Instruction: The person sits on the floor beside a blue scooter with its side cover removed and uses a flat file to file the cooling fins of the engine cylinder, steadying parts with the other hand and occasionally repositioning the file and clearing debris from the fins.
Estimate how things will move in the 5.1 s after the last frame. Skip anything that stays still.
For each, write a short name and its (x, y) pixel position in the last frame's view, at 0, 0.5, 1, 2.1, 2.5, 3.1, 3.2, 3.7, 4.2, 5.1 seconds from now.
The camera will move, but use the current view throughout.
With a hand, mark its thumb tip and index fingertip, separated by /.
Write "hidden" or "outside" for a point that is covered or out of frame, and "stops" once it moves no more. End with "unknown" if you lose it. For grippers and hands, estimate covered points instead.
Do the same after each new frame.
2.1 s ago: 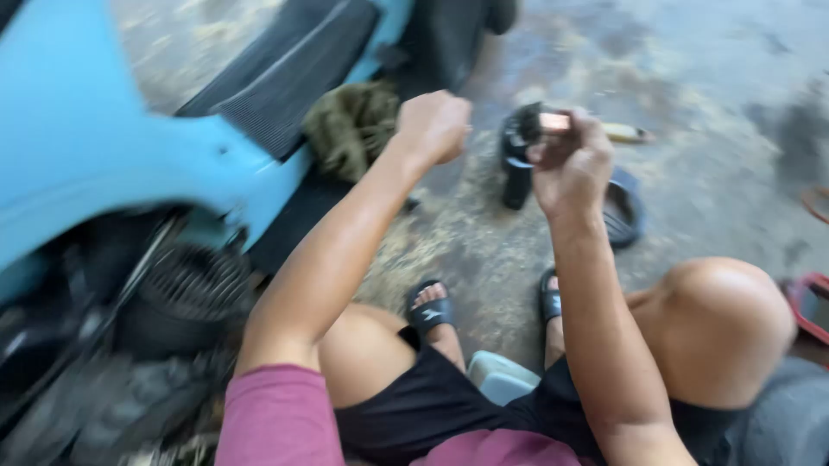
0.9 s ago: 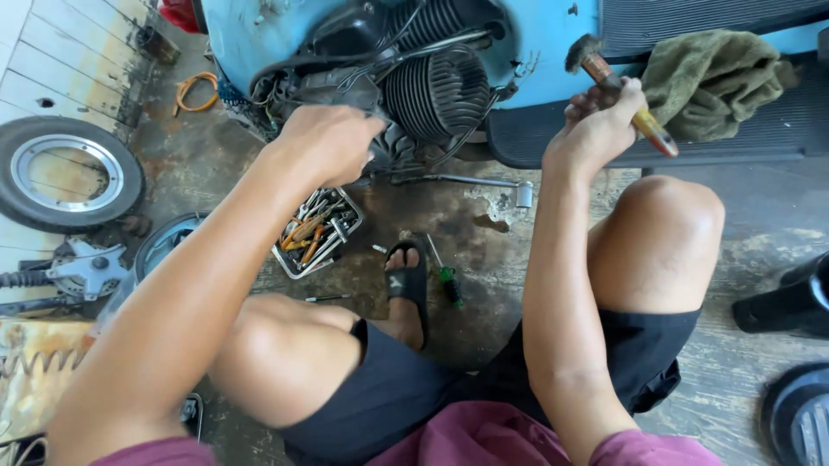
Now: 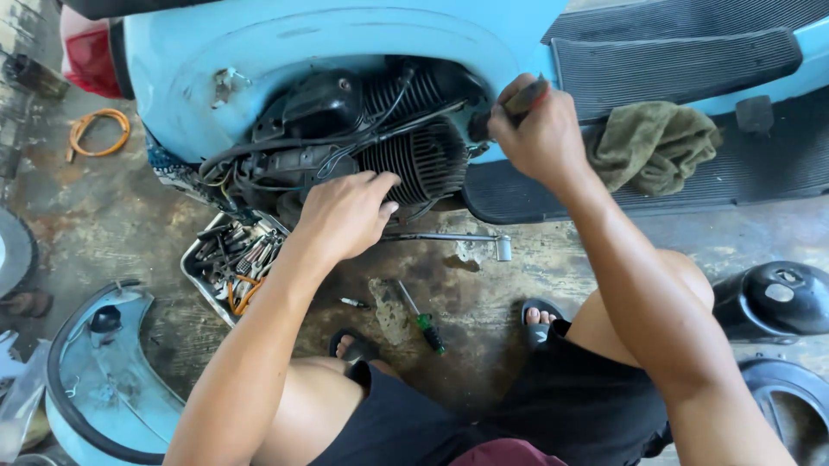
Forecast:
paintbrush with yellow and red handle: (509, 106) (489, 145) (543, 131) (335, 243) (204, 291) (262, 435) (288, 436) (229, 460) hidden hidden
long flat file-like wire brush: hidden hidden hidden hidden outside outside outside outside (234, 276) (441, 214)
left hand: (387, 205)/(388, 183) (388, 206)/(394, 187) (377, 195)/(381, 176) (230, 282)/(228, 261) (74, 418)/(84, 415) outside outside outside (286, 322)/(256, 296) (383, 179)/(377, 160)
right hand: (497, 113)/(505, 107) (477, 152)/(479, 149) (534, 127)/(533, 131) (318, 252)/(315, 238) (192, 300)/(183, 296) (253, 439)/(268, 424) (277, 440)/(292, 423) outside/(253, 462) (252, 313)/(263, 316) (442, 253)/(458, 234)

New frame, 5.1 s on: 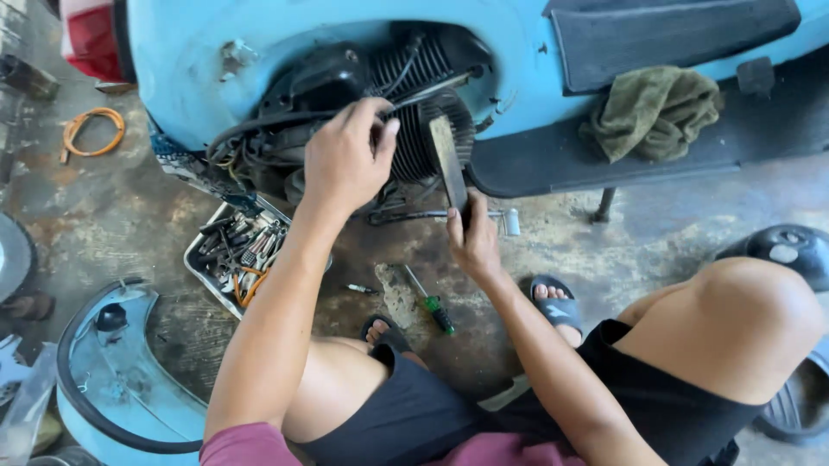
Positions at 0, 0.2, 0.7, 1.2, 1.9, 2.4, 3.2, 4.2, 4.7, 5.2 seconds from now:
long flat file-like wire brush: (449, 166) (498, 174) (471, 145) (468, 146) (465, 137) (446, 132) (544, 99) (509, 138) (489, 150) (486, 163)
left hand: (394, 128)/(387, 109) (374, 122)/(376, 112) (327, 109)/(329, 94) (321, 104)/(317, 88) (319, 105)/(317, 93) (322, 113)/(321, 104) (334, 117)/(333, 110) (400, 143)/(395, 129) (409, 143)/(404, 134) (406, 138)/(404, 130)
right hand: (448, 211)/(462, 193) (487, 213)/(495, 209) (491, 163)/(494, 144) (495, 153)/(488, 122) (489, 143)/(477, 111) (462, 136)/(456, 105) (557, 118)/(556, 89) (508, 174)/(513, 156) (485, 188)/(487, 179) (469, 202)/(480, 184)

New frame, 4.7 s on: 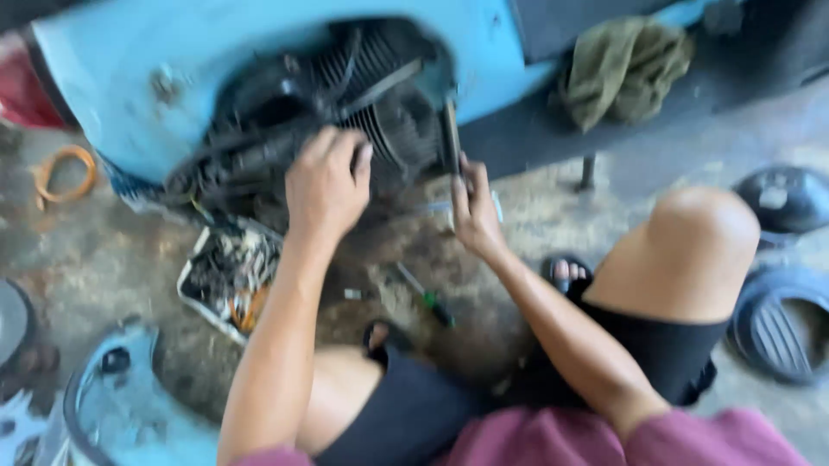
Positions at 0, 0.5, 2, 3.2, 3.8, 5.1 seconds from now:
long flat file-like wire brush: (452, 145) (449, 159) (483, 150) (468, 164) (457, 166) (458, 159)
black engine cable: (246, 140) (246, 140) (246, 140) (246, 140) (246, 140) (208, 157)
left hand: (367, 153)/(361, 145) (362, 150)/(359, 142) (347, 155)/(344, 150) (337, 153)/(337, 146) (308, 149)/(309, 140) (247, 138)/(249, 128)
right hand: (459, 182)/(460, 172) (445, 198)/(454, 178) (473, 160)/(495, 152) (456, 174)/(474, 161) (450, 170)/(470, 166) (460, 161)/(483, 161)

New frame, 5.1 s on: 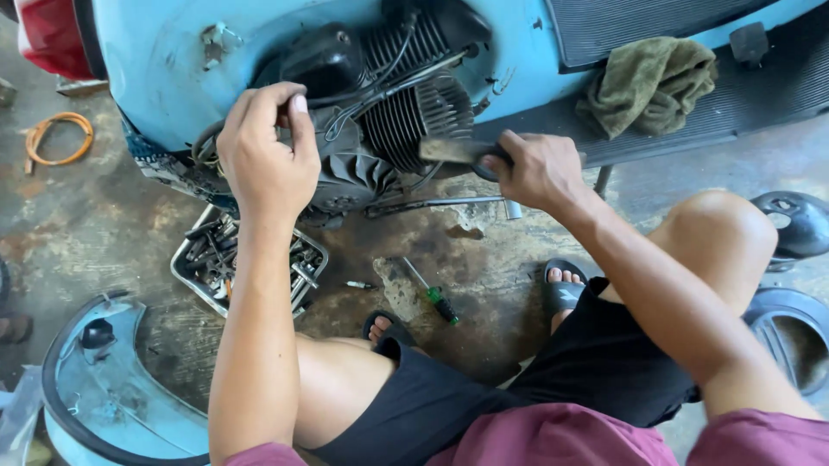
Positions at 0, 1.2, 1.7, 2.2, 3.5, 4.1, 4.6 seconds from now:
long flat file-like wire brush: (490, 154) (496, 97) (482, 109) (497, 98) (520, 131) (498, 120) (520, 103)
black engine cable: (220, 129) (228, 125) (238, 129) (251, 122) (276, 117) stops
left hand: (296, 103)/(300, 93) (325, 111)/(324, 101) (332, 110)/(335, 103) (348, 124)/(352, 118) (397, 159)/(391, 131) (404, 146)/(395, 117) (401, 63)/(397, 93)
right hand: (492, 156)/(515, 158) (490, 96)/(518, 100) (472, 111)/(507, 114) (489, 99)/(520, 106) (531, 129)/(545, 157) (506, 119)/(522, 147) (530, 112)/(542, 101)

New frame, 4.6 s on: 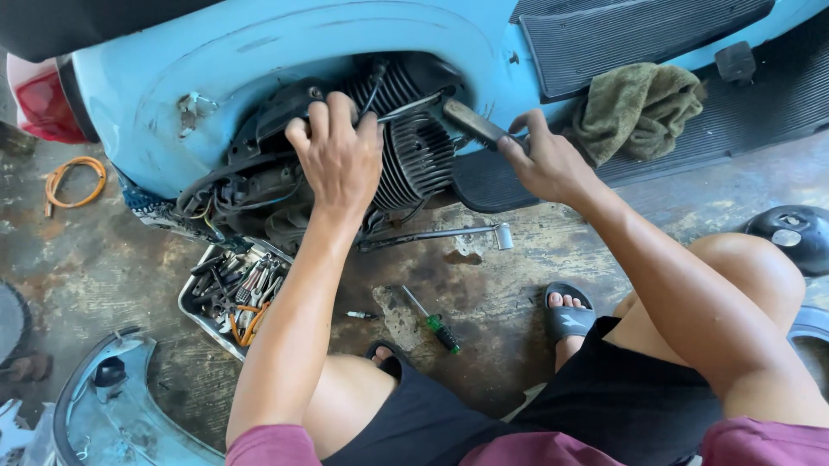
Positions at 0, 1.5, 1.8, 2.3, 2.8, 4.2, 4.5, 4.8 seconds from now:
long flat file-like wire brush: (492, 133) (457, 138) (443, 140) (471, 151) (467, 172) (469, 184) (461, 186) (455, 198)
black engine cable: (256, 160) (186, 205) (184, 204) (203, 201) (210, 203) (214, 203) stops
left hand: (370, 108)/(367, 136) (273, 153)/(272, 132) (267, 151)/(272, 132) (293, 162)/(298, 141) (301, 163)/(306, 144) (322, 166)/(328, 148) (316, 166)/(320, 150) (311, 168)/(316, 152)
right hand: (501, 142)/(514, 131) (470, 143)/(459, 129) (458, 147)/(447, 129) (480, 158)/(479, 145) (470, 173)/(474, 167) (474, 178)/(491, 181) (458, 191)/(480, 185) (453, 201)/(472, 195)

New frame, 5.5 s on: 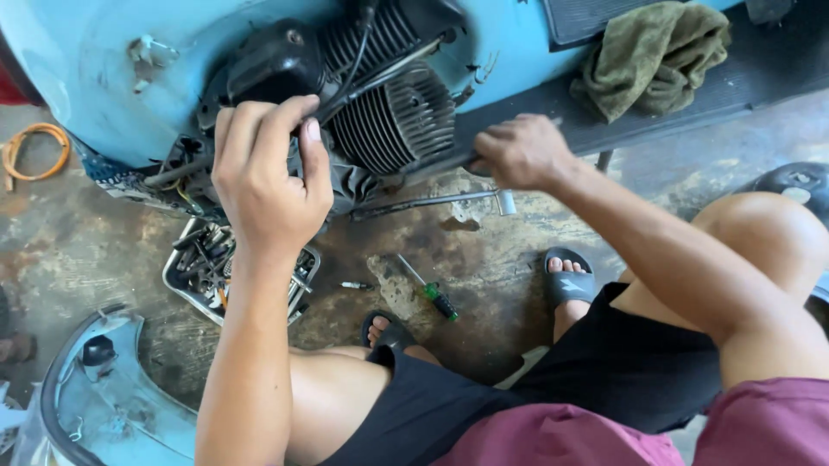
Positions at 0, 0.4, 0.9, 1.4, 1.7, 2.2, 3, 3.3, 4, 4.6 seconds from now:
long flat file-like wire brush: (471, 155) (495, 139) (486, 142) (482, 147) (480, 145) (488, 142) (500, 135) (504, 141) (482, 220) (494, 189)
black engine cable: (197, 164) (197, 163) (198, 162) (201, 164) (202, 163) (205, 165) (215, 163) (217, 165) (218, 169) (209, 166)
left hand: (310, 126)/(314, 104) (311, 132)/(313, 112) (312, 126)/(316, 108) (316, 127)/(319, 109) (320, 127)/(323, 109) (316, 128)/(319, 108) (325, 126)/(330, 106) (331, 125)/(334, 107) (358, 144)/(363, 133) (367, 145)/(371, 138)
right hand: (470, 153)/(491, 154) (500, 148)/(517, 138) (492, 150)/(509, 139) (476, 157)/(504, 143) (476, 157)/(505, 141) (489, 151)/(514, 137) (493, 142)/(516, 127) (503, 150)/(533, 135) (477, 225)/(489, 191) (496, 182)/(500, 156)

